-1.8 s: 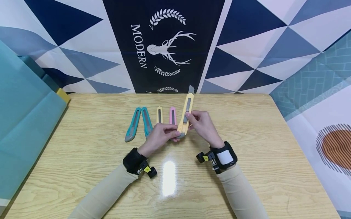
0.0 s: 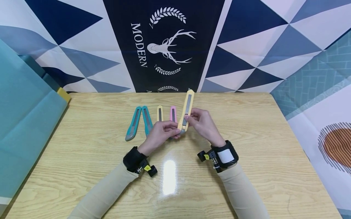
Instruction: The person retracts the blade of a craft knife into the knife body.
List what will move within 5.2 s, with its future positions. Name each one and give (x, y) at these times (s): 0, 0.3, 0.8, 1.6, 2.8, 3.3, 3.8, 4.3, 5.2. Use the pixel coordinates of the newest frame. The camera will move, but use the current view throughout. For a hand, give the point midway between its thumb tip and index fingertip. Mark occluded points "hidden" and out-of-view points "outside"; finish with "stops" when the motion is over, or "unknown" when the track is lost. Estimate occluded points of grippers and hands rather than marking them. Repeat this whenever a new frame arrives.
large yellow craft knife: (186, 112) (186, 112) (186, 111) (185, 110) (185, 110) (184, 110) (184, 110) (188, 111) (189, 124)
right hand: (190, 116) (190, 116) (189, 117) (188, 118) (187, 119) (187, 118) (189, 115) (193, 114) (196, 124)

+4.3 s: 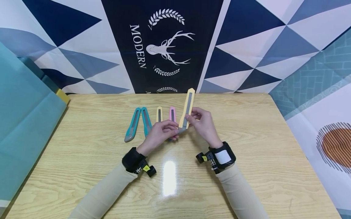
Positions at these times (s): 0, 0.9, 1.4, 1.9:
large yellow craft knife: (187, 111) (189, 125) (188, 125) hidden
right hand: (192, 114) (195, 124) (195, 125) unknown

